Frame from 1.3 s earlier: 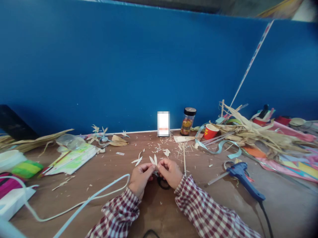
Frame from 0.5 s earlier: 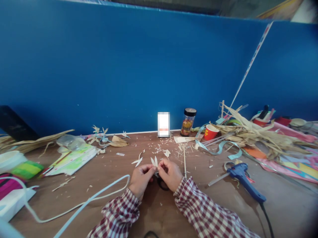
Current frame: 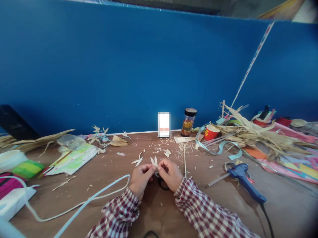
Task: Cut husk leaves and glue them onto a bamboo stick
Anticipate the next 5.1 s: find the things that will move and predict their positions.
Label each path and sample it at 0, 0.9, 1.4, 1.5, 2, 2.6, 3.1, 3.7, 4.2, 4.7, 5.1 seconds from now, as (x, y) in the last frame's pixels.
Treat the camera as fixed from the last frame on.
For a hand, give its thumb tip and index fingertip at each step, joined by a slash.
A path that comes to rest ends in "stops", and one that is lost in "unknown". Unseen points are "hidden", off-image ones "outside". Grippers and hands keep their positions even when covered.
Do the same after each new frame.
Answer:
small pointed husk leaf: (153, 161) (153, 161) (154, 161) (153, 161) (153, 160) (156, 162) (155, 163) (159, 161) (156, 161) (157, 161) (154, 164)
small pointed husk leaf: (156, 161) (156, 161) (156, 160) (156, 161) (156, 160) (160, 161) (159, 161) (162, 161) (159, 160) (160, 161) (159, 163)

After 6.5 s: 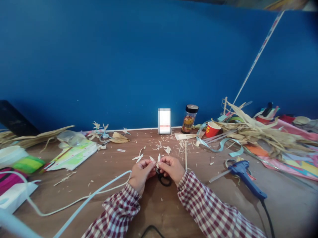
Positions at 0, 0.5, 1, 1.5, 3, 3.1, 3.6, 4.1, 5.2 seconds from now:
right hand: (158, 163)/(159, 165) (157, 165)/(159, 164) (159, 163)/(163, 157) (158, 168)/(160, 158) (160, 164)/(162, 156) (160, 163)/(162, 156) (161, 162)/(162, 155) (162, 160)/(161, 156) (159, 161)/(159, 158)

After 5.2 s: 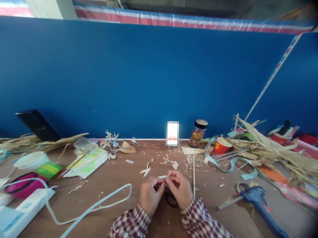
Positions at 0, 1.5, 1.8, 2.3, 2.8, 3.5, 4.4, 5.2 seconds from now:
small pointed husk leaf: (162, 177) (163, 177) (162, 177) (163, 176) (163, 176) (165, 171) stops
blue hot glue gun: (255, 197) (255, 197) (255, 197) (255, 197) (255, 197) (255, 197) (280, 199) (268, 192)
right hand: (167, 179)/(168, 176) (170, 177)/(169, 182) (168, 177)/(168, 183) (169, 178)/(168, 183) (169, 178)/(169, 184) (209, 210)/(204, 200) (297, 223)/(298, 216) (285, 216)/(269, 205)

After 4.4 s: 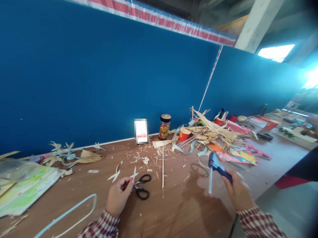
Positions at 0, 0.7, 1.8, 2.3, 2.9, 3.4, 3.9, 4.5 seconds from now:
blue hot glue gun: (216, 164) (207, 163) (171, 181) (170, 179) (177, 173) (176, 171) stops
pale husk scrap: hidden hidden (165, 161) (164, 161) (170, 158) (173, 158) (178, 162) (181, 167)
left hand: (135, 181)/(134, 181) (131, 182)/(132, 180) (171, 197)/(171, 189) (168, 194)/(170, 191) (177, 186)/(179, 189) (175, 183)/(178, 189) stops
right hand: (222, 177)/(223, 171) (213, 176)/(206, 172) (172, 193)/(169, 185) (198, 202)/(198, 208) (172, 147)/(172, 154) (173, 155)/(175, 158) (177, 161)/(175, 156) (181, 165)/(181, 168)

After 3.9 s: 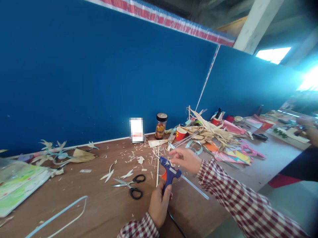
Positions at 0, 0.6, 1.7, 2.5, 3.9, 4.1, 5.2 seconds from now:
pale husk scrap: (172, 162) (174, 167) (170, 148) (166, 149) stops
left hand: (170, 185)/(172, 188) (169, 184)/(171, 187) (169, 191)/(172, 194) stops
right hand: (171, 160)/(169, 156) (175, 165)/(175, 168) (171, 145)/(171, 148) (177, 156)/(177, 158) (188, 150)/(190, 155) (180, 164)/(180, 166) (217, 165)/(214, 166)

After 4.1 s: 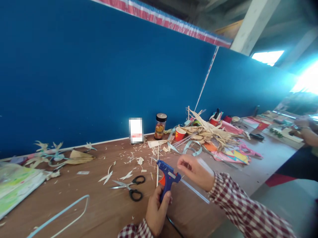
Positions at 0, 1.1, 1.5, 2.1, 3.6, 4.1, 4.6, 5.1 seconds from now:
blue hot glue gun: (169, 175) (168, 175) (168, 174) (168, 174) (166, 175) (162, 172) (164, 174) (164, 175)
right hand: (181, 164)/(181, 167) (216, 165)/(214, 166) unknown

